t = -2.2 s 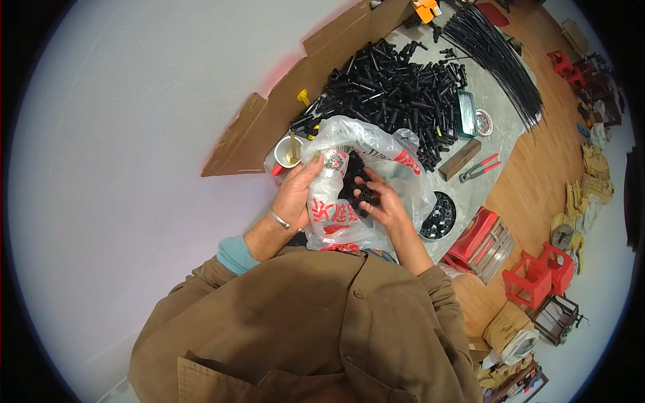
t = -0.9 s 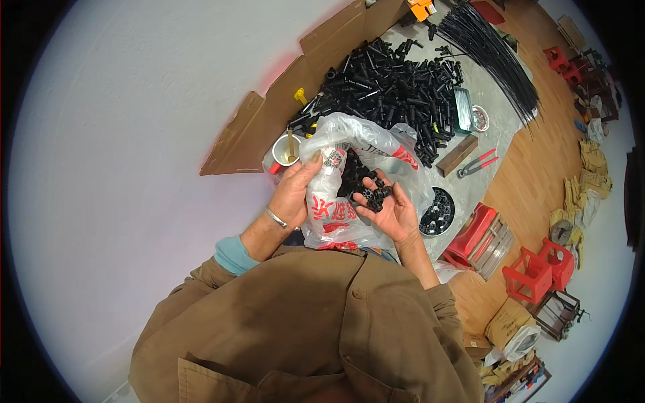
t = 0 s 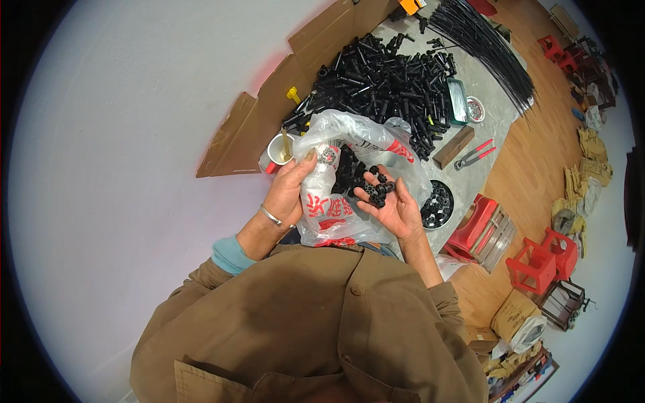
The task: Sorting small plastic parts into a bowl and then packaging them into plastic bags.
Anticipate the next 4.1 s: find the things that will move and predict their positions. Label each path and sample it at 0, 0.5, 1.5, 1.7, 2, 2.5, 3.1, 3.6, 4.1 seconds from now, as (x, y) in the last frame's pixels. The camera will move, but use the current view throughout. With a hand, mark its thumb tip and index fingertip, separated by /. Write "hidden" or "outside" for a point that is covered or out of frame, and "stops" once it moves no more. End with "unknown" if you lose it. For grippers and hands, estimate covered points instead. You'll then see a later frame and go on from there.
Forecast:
handful of small black plastic rings: (378, 189) (391, 197) (418, 214) (437, 220) (441, 222) (439, 210) hidden hidden hidden

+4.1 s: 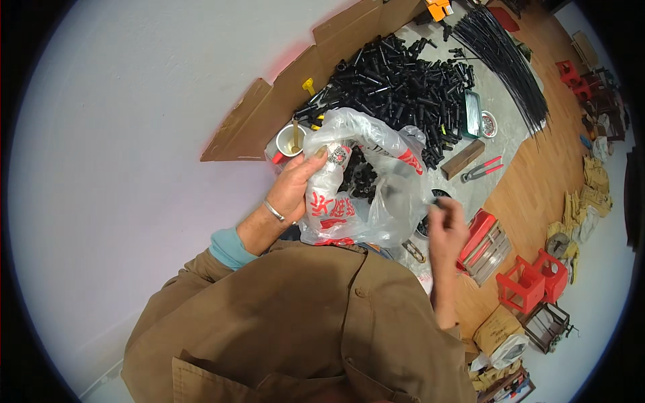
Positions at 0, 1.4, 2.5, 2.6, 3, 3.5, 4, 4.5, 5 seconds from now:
handful of small black plastic rings: hidden (366, 188) (390, 197) (393, 196) (395, 195) (397, 197) (453, 228) hidden hidden
right hand: (430, 207)/(438, 202) (379, 174)/(361, 159) (403, 194)/(388, 163) (408, 193)/(392, 161) (403, 195)/(394, 159) (405, 202)/(396, 159) (468, 223)/(466, 201) (434, 208)/(429, 202) (351, 181)/(358, 170)

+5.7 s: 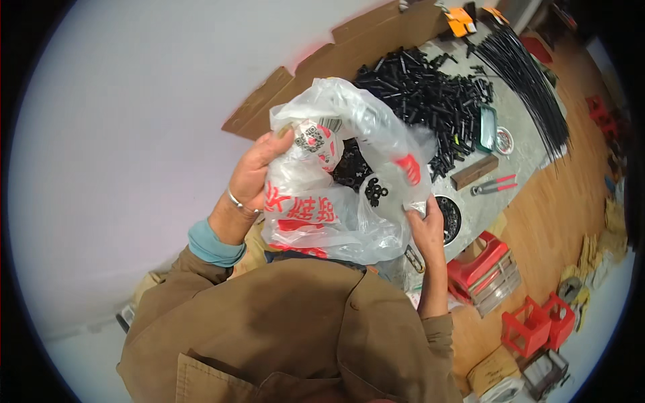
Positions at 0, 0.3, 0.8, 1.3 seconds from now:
white plastic bag with red print: (348, 173) (327, 200) (251, 257) (215, 289)
left hand: (289, 127)/(315, 121) (237, 185)/(241, 162) (253, 273)/(230, 231) (159, 272)/(161, 255)
right hand: (410, 209)/(418, 189) (421, 174)/(413, 184) (268, 278)/(261, 250) (199, 257)/(203, 257)

